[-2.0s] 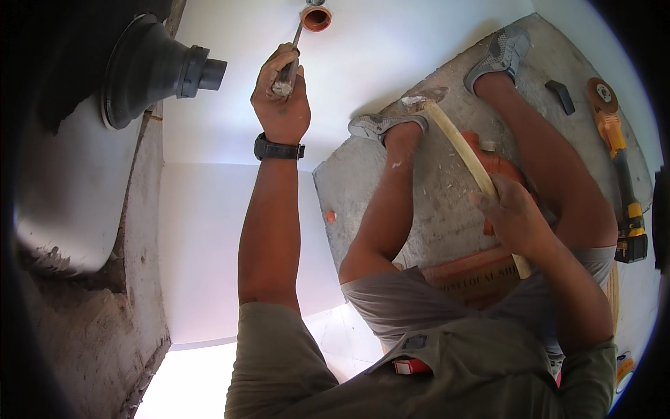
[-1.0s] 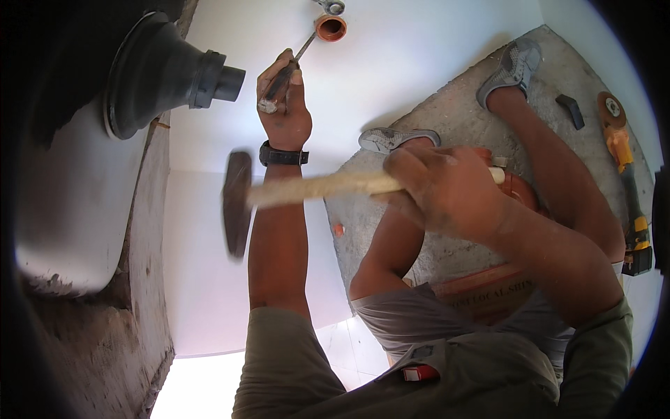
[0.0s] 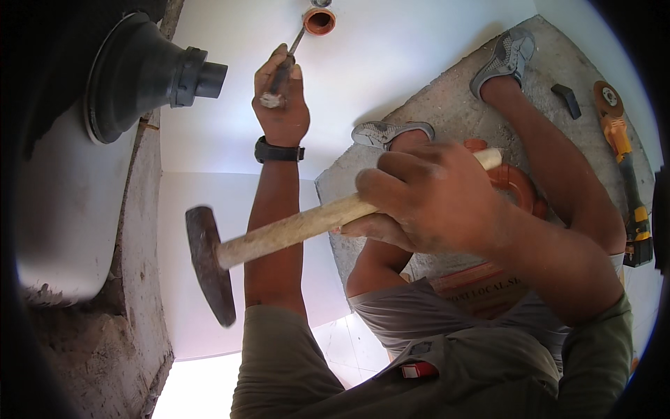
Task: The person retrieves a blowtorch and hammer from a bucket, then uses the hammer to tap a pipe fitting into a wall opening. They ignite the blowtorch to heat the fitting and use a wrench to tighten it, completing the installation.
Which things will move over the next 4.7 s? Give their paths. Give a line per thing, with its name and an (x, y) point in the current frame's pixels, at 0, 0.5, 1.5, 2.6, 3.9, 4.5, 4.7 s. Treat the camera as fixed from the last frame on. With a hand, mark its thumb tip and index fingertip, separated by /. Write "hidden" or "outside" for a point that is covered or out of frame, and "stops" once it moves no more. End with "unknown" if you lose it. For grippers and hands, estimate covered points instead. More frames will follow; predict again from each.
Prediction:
wooden-handled hammer: (327, 218) (441, 169) (468, 198) (473, 192) (475, 194) (477, 196) (481, 199)
dark-handled screwdriver: (285, 69) (395, 176) (446, 197) (463, 197) stops
left hand: (299, 70)/(286, 56) (397, 156)/(401, 166) (337, 29)/(316, 25) (311, 27)/(307, 36) (360, 49)/(338, 35) (349, 38)/(332, 22) (357, 45)/(342, 32)
right hand: (360, 230)/(385, 190) (444, 210)/(457, 197) (470, 222)/(479, 211) (495, 223)/(494, 212) (495, 226)/(498, 214) (498, 225)/(499, 212) (502, 225)/(501, 206)

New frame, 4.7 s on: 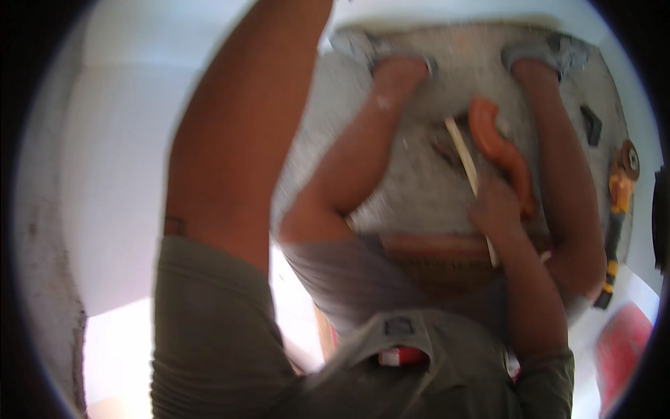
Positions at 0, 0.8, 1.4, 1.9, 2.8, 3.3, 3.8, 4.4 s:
wooden-handled hammer: (468, 168) (490, 159) (494, 161) (484, 157) (474, 178) stops
left hand: outside (421, 58)/(417, 34) (421, 49)/(419, 30) (419, 46)/(415, 27) (472, 158)/(464, 117) (483, 163)/(461, 133) (463, 169)/(460, 144) (427, 131)/(425, 96)
right hand: (477, 203)/(481, 182) (491, 192)/(503, 183) (496, 192)/(507, 179) (489, 190)/(497, 174) (486, 159)/(492, 154) (474, 160)/(473, 151) (465, 164)/(468, 152) (613, 307)/(611, 305)

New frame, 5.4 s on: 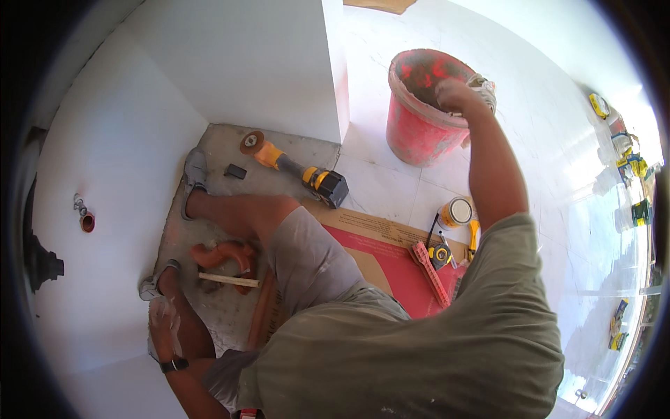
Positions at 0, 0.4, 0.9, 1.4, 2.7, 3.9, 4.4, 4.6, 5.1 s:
gas canister blowtorch with brass nozzle: hidden (430, 87) (346, 40) (200, 298) (197, 319) (195, 318) (188, 315) (182, 309) (182, 300)
small lighter: hidden hidden hidden hidden hidden outside (191, 287) (171, 291) (170, 286)
left hand: (164, 310)/(157, 300) (177, 320)/(171, 309) (210, 296)/(183, 256) (231, 318)/(199, 288) (216, 328)/(189, 310) (215, 325)/(187, 307) (206, 313)/(178, 312) (199, 303)/(172, 309) (199, 295)/(170, 301)
right hand: (440, 99)/(440, 98) (449, 94)/(443, 87) (433, 21)/(420, 1) (232, 372)/(210, 368) (280, 411)/(275, 406) outside/(245, 417) (184, 298)/(190, 286) (165, 301)/(172, 286) (164, 289)/(178, 282)

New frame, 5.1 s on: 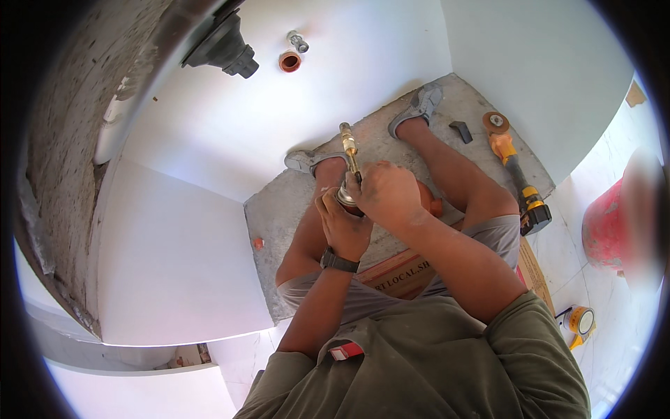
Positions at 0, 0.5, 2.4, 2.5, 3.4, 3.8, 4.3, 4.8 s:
gas canister blowtorch with brass nozzle: (350, 197) (350, 196) (301, 151) (300, 148) (302, 127) (299, 133) (301, 133) (300, 128)
small lighter: (358, 178) (359, 176) (403, 198) (403, 197) (405, 204) stops
left hand: (369, 206)/(337, 188) (370, 206)/(339, 188) (311, 145)/(298, 144) (309, 137)/(297, 137) (314, 120)/(296, 119) stops
right hand: (352, 176)/(369, 181) (354, 176)/(371, 180) (395, 209)/(407, 203) (398, 208)/(409, 201) (404, 213)/(411, 201) stops

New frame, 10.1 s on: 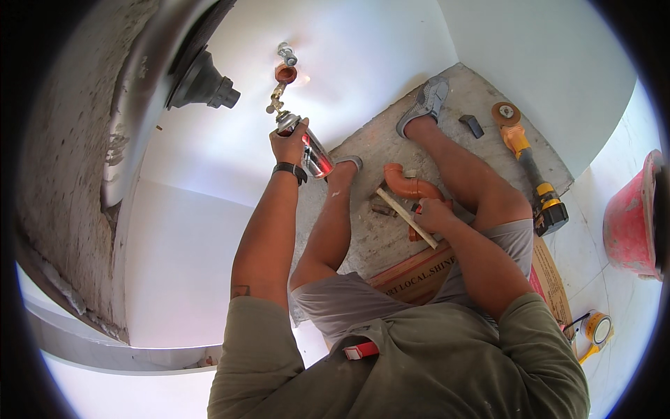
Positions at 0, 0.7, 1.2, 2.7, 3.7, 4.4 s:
left hand: (307, 121)/(291, 125) (313, 129)/(289, 132) (316, 138)/(289, 140) (319, 140)/(291, 137) (311, 134)/(283, 136) (314, 133)/(285, 134)

